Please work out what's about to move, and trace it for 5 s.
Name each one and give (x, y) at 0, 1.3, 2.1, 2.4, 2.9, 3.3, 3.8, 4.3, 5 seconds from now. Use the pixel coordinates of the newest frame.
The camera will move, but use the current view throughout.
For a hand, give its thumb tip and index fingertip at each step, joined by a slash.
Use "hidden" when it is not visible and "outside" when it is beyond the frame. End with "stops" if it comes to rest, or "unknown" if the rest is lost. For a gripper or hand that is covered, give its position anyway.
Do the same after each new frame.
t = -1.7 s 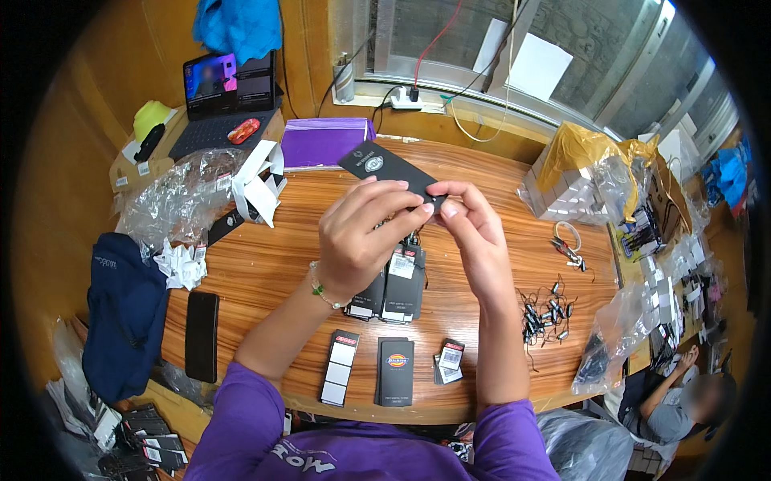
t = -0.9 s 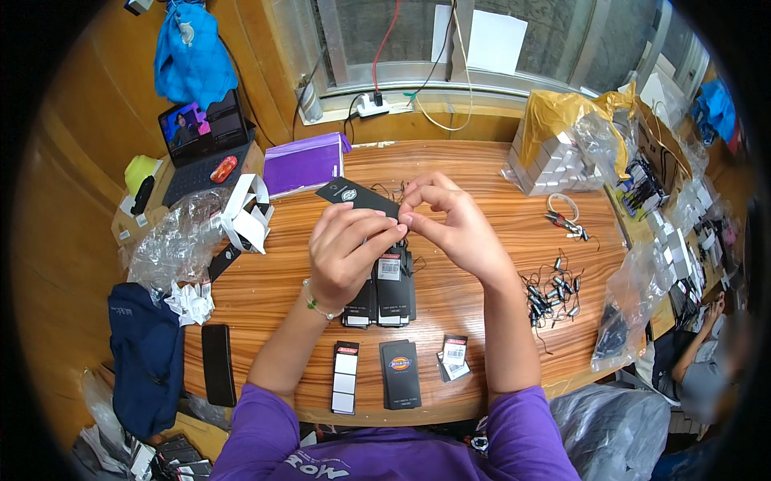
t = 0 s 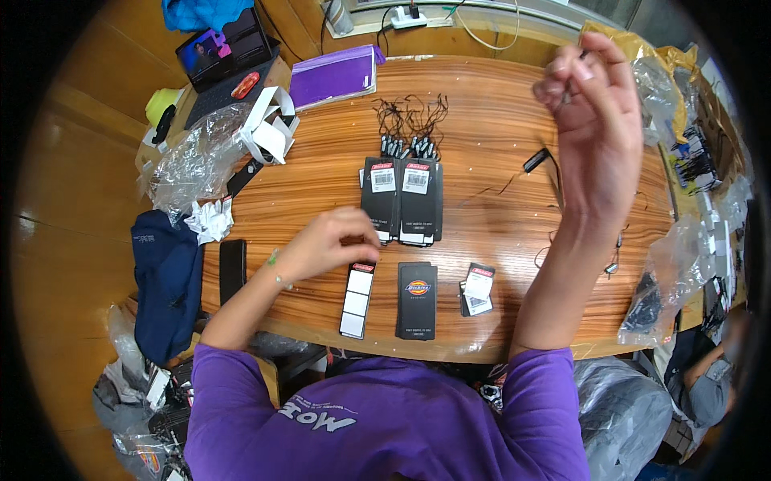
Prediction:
black hang tag with barcode label and cord: (558, 183) (533, 231) (304, 181) (473, 202) (473, 198) (464, 205) (410, 143) (413, 85) (293, 111)
narrow white three-panel tag: (357, 299) (371, 240) (333, 156) (314, 148) (312, 137) (315, 136) (309, 129) (355, 122) (388, 110)
left hand: (371, 262)/(373, 247) (366, 231)/(345, 192) (344, 157)/(306, 107) (322, 143)/(282, 99) (320, 134)/(280, 91) (336, 134)/(290, 92) (346, 123)/(313, 87) (381, 118)/(363, 87) (413, 113)/(398, 87)
right hand: (585, 68)/(578, 34) (543, 174)/(549, 176) (561, 74)/(560, 81) (536, 89)/(539, 95) (567, 128)/(570, 118) (501, 195)/(513, 191) (571, 122)/(562, 115) (577, 57)/(566, 38) (434, 107)/(440, 86)

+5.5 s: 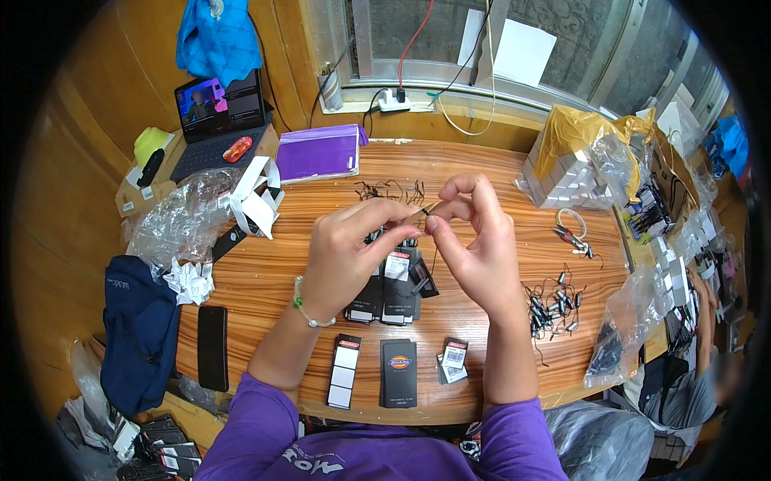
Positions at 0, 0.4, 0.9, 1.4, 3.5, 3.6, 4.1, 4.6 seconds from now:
black hang tag with barcode label and cord: (423, 278) (392, 284) (385, 278) (445, 280) (424, 261) (421, 261) (420, 260) (417, 267)
narrow white three-panel tag: (410, 219) (410, 221) (372, 202) (413, 200) hidden hidden hidden hidden
left hand: (415, 233)/(408, 215) (412, 239)/(404, 225) (399, 229)/(414, 215) (430, 237)/(434, 222) (417, 223)/(413, 193) (415, 222)/(411, 193) (405, 220)/(404, 207) (406, 227)/(418, 209)
right hand: (437, 218)/(448, 198) (433, 221)/(437, 201) (430, 210)/(425, 210) (509, 176)/(497, 170) (483, 194)/(487, 182) (474, 199)/(481, 186) (441, 214)/(452, 194) (431, 227)/(441, 204)

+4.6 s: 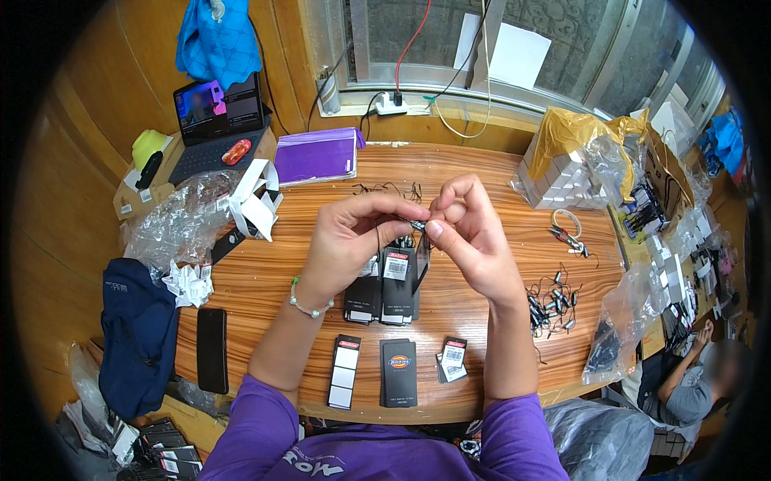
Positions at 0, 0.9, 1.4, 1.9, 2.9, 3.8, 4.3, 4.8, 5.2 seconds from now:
black hang tag with barcode label and cord: (422, 261) (406, 244) (383, 256) (367, 278) (366, 296) stops
black logo hang tag: (399, 373) (399, 373) (399, 373) (399, 373) (405, 373) (434, 346) (415, 254) (366, 230) (410, 231)
small barcode tag: (454, 354) (454, 354) (454, 354) (454, 354) (455, 353) (428, 334) (391, 233) (320, 235) (326, 236)
black cord with plastic seal: hidden hidden hidden hidden hidden hidden (532, 323) (542, 321) (581, 284)
left hand: (407, 227)/(418, 209) (388, 190)/(378, 163) (387, 241)/(393, 208) (362, 263)/(364, 243) (402, 385)/(400, 341) (387, 320)/(392, 294) (341, 223)/(341, 171) (363, 213)/(377, 171) (402, 227)/(416, 211)
right hand: (431, 226)/(441, 204) (441, 178)/(425, 202) (446, 169)/(428, 172) (385, 141)/(374, 153) (456, 365)/(465, 340) (480, 341)/(490, 316) (533, 335)/(539, 332) (542, 326)/(547, 324) (581, 288)/(581, 278)

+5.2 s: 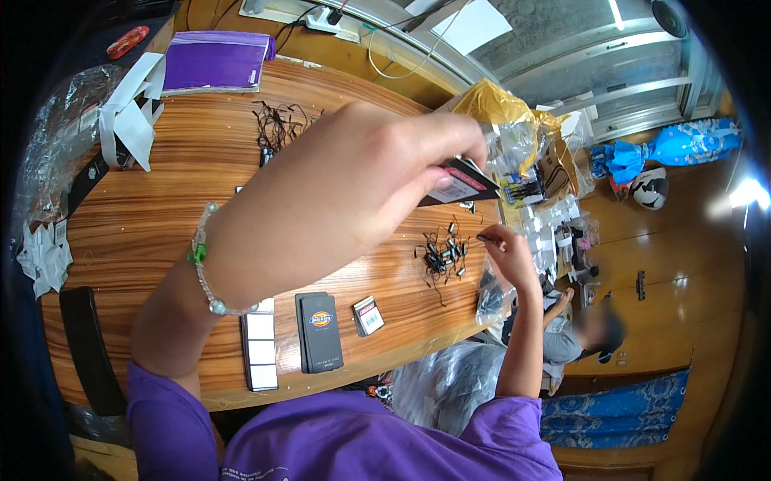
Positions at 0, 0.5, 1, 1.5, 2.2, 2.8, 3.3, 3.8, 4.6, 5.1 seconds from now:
black logo hang tag: (460, 184) (450, 200) (415, 199) (401, 187) (416, 139) (425, 128) (424, 132) (426, 131) (506, 224) (486, 206)
small barcode tag: (458, 184) (450, 200) (422, 194) (400, 178) (420, 130) hidden hidden hidden hidden hidden
black cord with plastic seal: (487, 239) (496, 201) (431, 153) (434, 154) (421, 140) (414, 175) (401, 208) (398, 187) (490, 216) (510, 179)
left hand: (434, 174)/(459, 160) (430, 194)/(441, 181) (401, 187)/(409, 181) (382, 166)/(389, 157) (393, 129)/(394, 109) (403, 144)/(405, 130) (386, 142)/(391, 134) (388, 133)/(404, 124) (340, 220)/(339, 194) (249, 340)/(244, 291)
right hand: (487, 243)/(487, 234) (521, 191)/(517, 179) (463, 141)/(467, 131) (510, 141)/(506, 133) (423, 145)/(429, 142) (416, 140)/(415, 145) (407, 138)/(410, 142) (416, 138)/(409, 130) (545, 161)/(544, 150) (555, 166)/(557, 149)

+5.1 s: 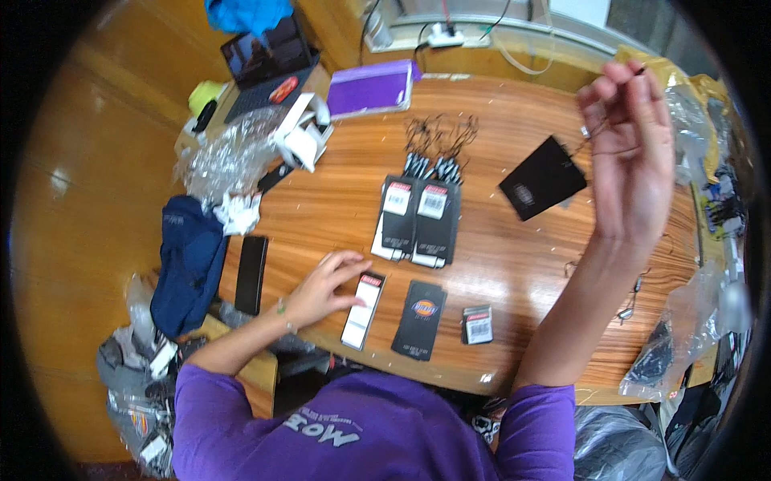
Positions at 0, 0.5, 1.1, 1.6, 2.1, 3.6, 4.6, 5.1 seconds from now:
black logo hang tag: (542, 178) (602, 201) (590, 214) hidden hidden hidden (522, 225) hidden
narrow white three-panel tag: (363, 310) (484, 164) (365, 184) (368, 126) (326, 143) (316, 107) (312, 117) (269, 127)
left hand: (361, 307)/(369, 267) (483, 142)/(478, 14) (350, 172)/(304, 98) (341, 127)/(290, 102) (294, 137)/(248, 124) (297, 84)/(268, 37) (302, 88)/(293, 40) (275, 97)/(249, 48)
right hand: (648, 93)/(635, 63) (649, 98)/(646, 95) (583, 94)/(582, 100) (450, 123)/(467, 121) (450, 123)/(473, 127) (566, 89)/(574, 93) (509, 100)/(581, 71) unknown

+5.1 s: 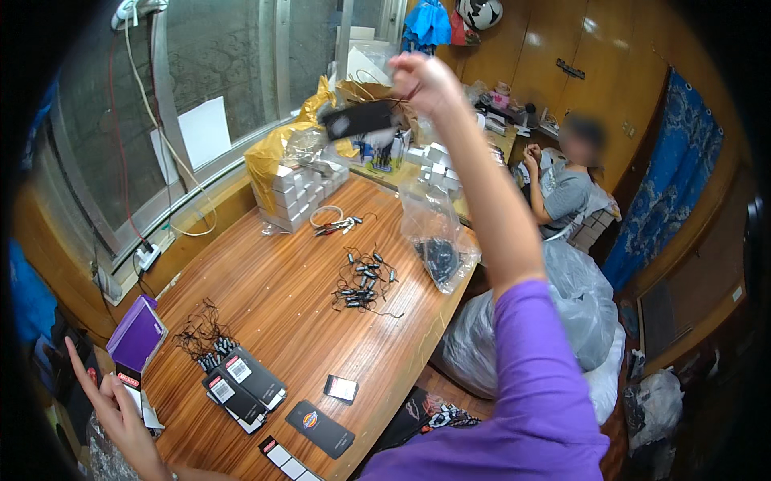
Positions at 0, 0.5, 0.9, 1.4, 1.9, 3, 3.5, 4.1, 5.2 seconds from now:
black logo hang tag: (359, 120) (321, 57) (371, 118) (419, 446) hidden (329, 334) (364, 313) hidden (310, 216)
narrow white three-panel tag: (130, 388) (142, 391) (136, 400) (140, 400) (142, 378) (168, 376) (168, 379) (183, 360) (165, 376)
left hand: (112, 372)/(74, 342) (120, 376)/(80, 340) (113, 386)/(75, 351) (120, 382)/(82, 346) (122, 369)/(102, 336) (149, 365)/(155, 352) (149, 363)/(155, 345) (170, 359)/(175, 333) (153, 362)/(158, 344)
right hand: (391, 59)/(389, 55) outside (307, 41)/(278, 46) (515, 426)/(539, 453) (494, 377)/(529, 403) (410, 382)/(436, 384) (478, 306)/(512, 320) (280, 358)/(299, 362) (336, 180)/(392, 133)

